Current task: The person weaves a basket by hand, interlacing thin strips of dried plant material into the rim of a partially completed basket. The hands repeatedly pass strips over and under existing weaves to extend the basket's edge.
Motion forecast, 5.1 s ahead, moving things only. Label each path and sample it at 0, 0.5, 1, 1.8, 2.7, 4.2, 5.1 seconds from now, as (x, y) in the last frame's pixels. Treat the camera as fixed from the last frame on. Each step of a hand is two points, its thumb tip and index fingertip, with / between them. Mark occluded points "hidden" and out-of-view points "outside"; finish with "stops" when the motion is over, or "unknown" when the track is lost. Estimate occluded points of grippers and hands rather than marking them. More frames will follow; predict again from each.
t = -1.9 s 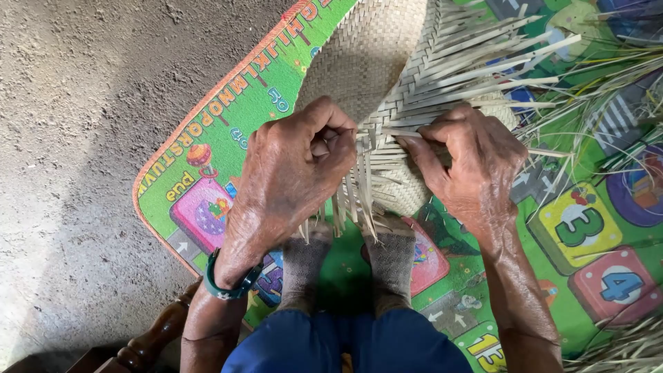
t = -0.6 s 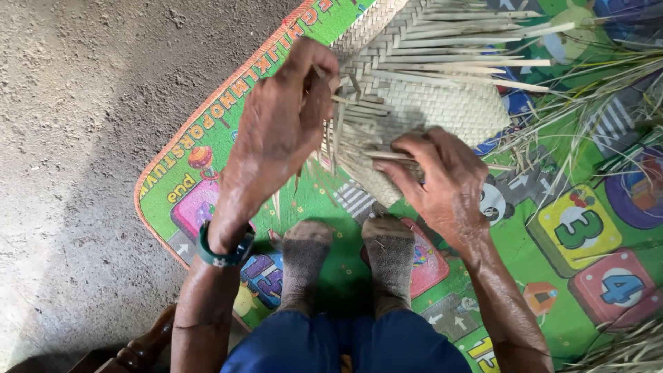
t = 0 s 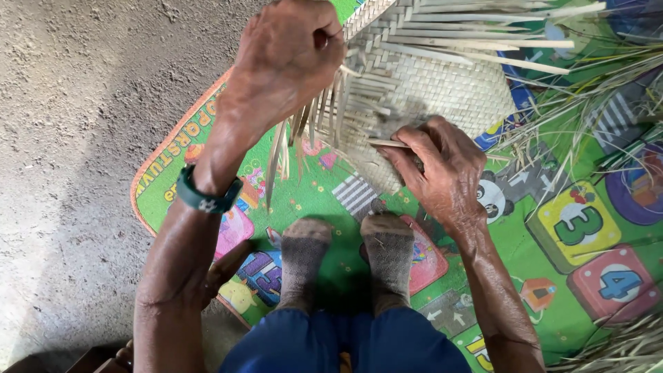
partially woven straw basket: (414, 73) (403, 90) (393, 113) (401, 121) (395, 120) (369, 120) (368, 121)
thin pointed weaving stick: (437, 151) (441, 163) (445, 177) (443, 195) (459, 173) (455, 141) (510, 138)
left hand: (326, 40)/(331, 58) (371, 113)/(364, 132) (358, 163)/(361, 165) (361, 179)/(374, 176) (370, 181)/(372, 172) (357, 162)/(352, 151) (355, 156)/(353, 156)
right hand: (380, 143)/(397, 140) (438, 132)/(437, 122) (407, 146)/(413, 130) (421, 165)/(415, 176) (450, 165)/(454, 162) (442, 139)/(447, 134) (446, 139)/(386, 147)

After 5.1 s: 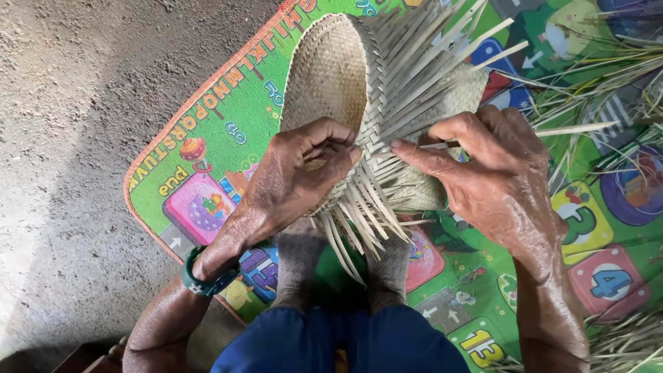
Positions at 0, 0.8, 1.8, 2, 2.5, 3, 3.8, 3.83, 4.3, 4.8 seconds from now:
partially woven straw basket: (373, 116) (383, 119) (386, 114) (385, 111) (390, 109) (392, 109) (388, 110) (387, 110) (390, 109) (393, 111)
thin pointed weaving stick: (518, 136) (539, 112) (497, 134) (496, 129) (476, 137) (483, 140) (483, 135) (482, 135) (488, 138) (486, 143)
left hand: (359, 152)/(357, 152) (357, 162)/(385, 147) (365, 166)/(378, 135) (368, 162)/(381, 134) (358, 157)/(352, 132) (354, 158)/(338, 149) (345, 156)/(336, 165) (343, 159)/(336, 166) (342, 168)/(336, 164) (343, 160)/(336, 162)
right hand: (451, 137)/(391, 144) (428, 137)/(414, 144) (415, 146)/(414, 137) (405, 148)/(411, 137) (388, 142)/(392, 138) (397, 143)/(393, 139) (381, 141)/(395, 141) (382, 140)/(395, 140) (390, 144)/(409, 145) (390, 149)/(420, 147)

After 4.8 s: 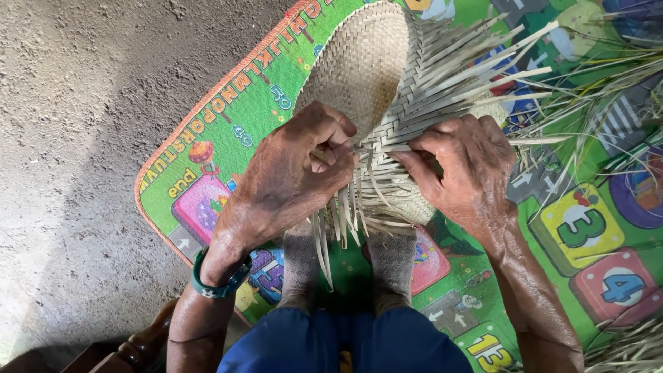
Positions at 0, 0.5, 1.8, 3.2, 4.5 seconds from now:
partially woven straw basket: (394, 112) (395, 111) (395, 108) (393, 104) (385, 95)
thin pointed weaving stick: (487, 143) (488, 143) (471, 165) (445, 175) (461, 141)
left hand: (345, 159)/(338, 161) (337, 158)/(329, 160) (352, 149)/(349, 157) (358, 128)/(343, 134) (307, 145)/(329, 115)
right hand: (392, 150)/(421, 147) (393, 152)/(424, 141) (440, 156)/(463, 174) (417, 172)/(435, 180) (432, 127)/(417, 132)

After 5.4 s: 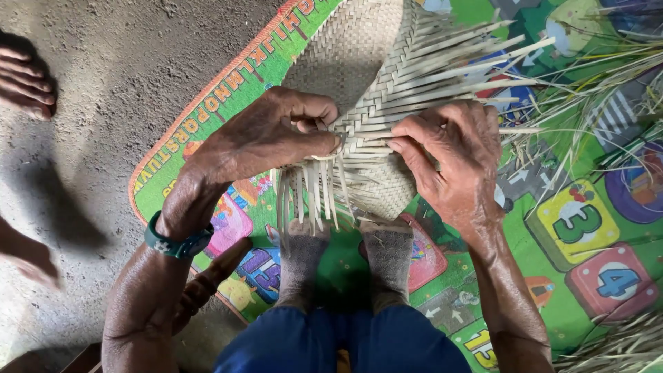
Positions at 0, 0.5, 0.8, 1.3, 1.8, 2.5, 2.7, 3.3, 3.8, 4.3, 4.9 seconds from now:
partially woven straw basket: (378, 98) (376, 93) (375, 94) (378, 98) (370, 95) (374, 95) (369, 96) (371, 86) (372, 95) (381, 99) (382, 100)
thin pointed weaving stick: (466, 133) (457, 138) (463, 142) (445, 137) (442, 136) (444, 143) (427, 155) (375, 183) (392, 186) (412, 188) (412, 173)
left hand: (331, 145)/(301, 138) (333, 129)/(306, 140) (336, 130)/(317, 144) (334, 139)/(300, 141) (320, 150)/(301, 160) (317, 128)/(314, 131) (321, 139)/(317, 136) (333, 114)/(327, 118) (364, 135)/(351, 158) (382, 144)/(373, 146) (372, 154)/(358, 162)
right hand: (391, 137)/(396, 129) (408, 132)/(392, 117) (403, 134)/(388, 120) (396, 138)/(382, 129) (399, 132)/(379, 122) (381, 148)/(387, 123) (389, 153)/(407, 135) (376, 168)/(366, 170) (407, 163)/(403, 168) (399, 153)/(413, 134) (403, 155)/(398, 159)

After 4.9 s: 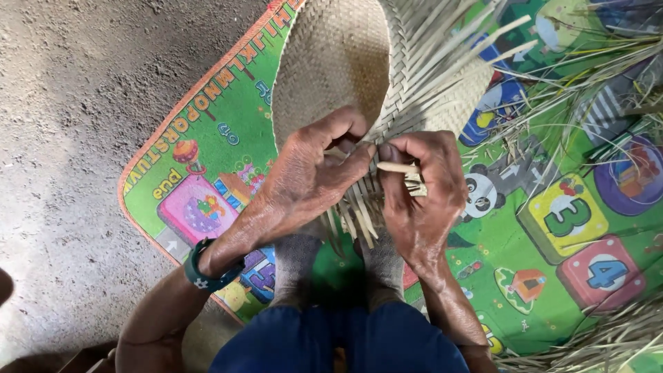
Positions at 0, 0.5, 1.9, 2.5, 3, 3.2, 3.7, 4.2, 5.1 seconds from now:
partially woven straw basket: (375, 95) (375, 94) (373, 92) (372, 92) (381, 88) (387, 86) (387, 89) (385, 90) (393, 85)
thin pointed weaving stick: (406, 169) (430, 143) (478, 113) (473, 101) (479, 132) (481, 143) (491, 140) (508, 147) (479, 137)
left hand: (366, 150)/(351, 158) (350, 146)/(349, 162) (374, 140)/(359, 137) (374, 126)/(350, 142) (373, 108)/(331, 131) (376, 104)/(332, 130) (361, 122)/(342, 138) (356, 133)/(368, 124) (367, 127)/(384, 123)
right hand: (397, 150)/(391, 155) (422, 137)/(417, 133) (438, 110)/(436, 105) (436, 89)/(438, 102) (555, 160)/(550, 142) (439, 134)/(416, 136) (457, 127)/(413, 127) (438, 129)/(407, 125) (429, 127)/(419, 125)

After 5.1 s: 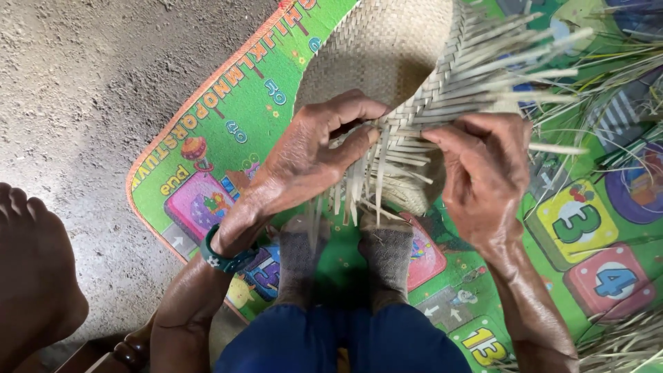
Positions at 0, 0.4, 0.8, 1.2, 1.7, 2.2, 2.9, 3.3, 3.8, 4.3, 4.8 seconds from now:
thin pointed weaving stick: (492, 143) (495, 130) (499, 134) (494, 133) (495, 132) (488, 120) (490, 119) (488, 121) (490, 122) (481, 120) (479, 118)
left hand: (379, 130)/(396, 127) (399, 116)/(396, 99) (384, 155)/(380, 137) (357, 129)/(362, 124) (377, 141)/(392, 130) (374, 131)/(377, 104) (354, 115)/(357, 112) (340, 111)/(335, 120) (345, 118)/(343, 121) (337, 117)/(335, 127) (333, 123)/(334, 125)
right hand: (441, 131)/(431, 129) (428, 116)/(418, 113) (423, 115)/(421, 109) (435, 121)/(419, 112) (431, 118)/(425, 111) (386, 124)/(387, 113) (405, 105)/(408, 112) (420, 92)/(415, 99) (424, 104)/(429, 111) (405, 116)/(438, 111) (400, 113)/(441, 112)

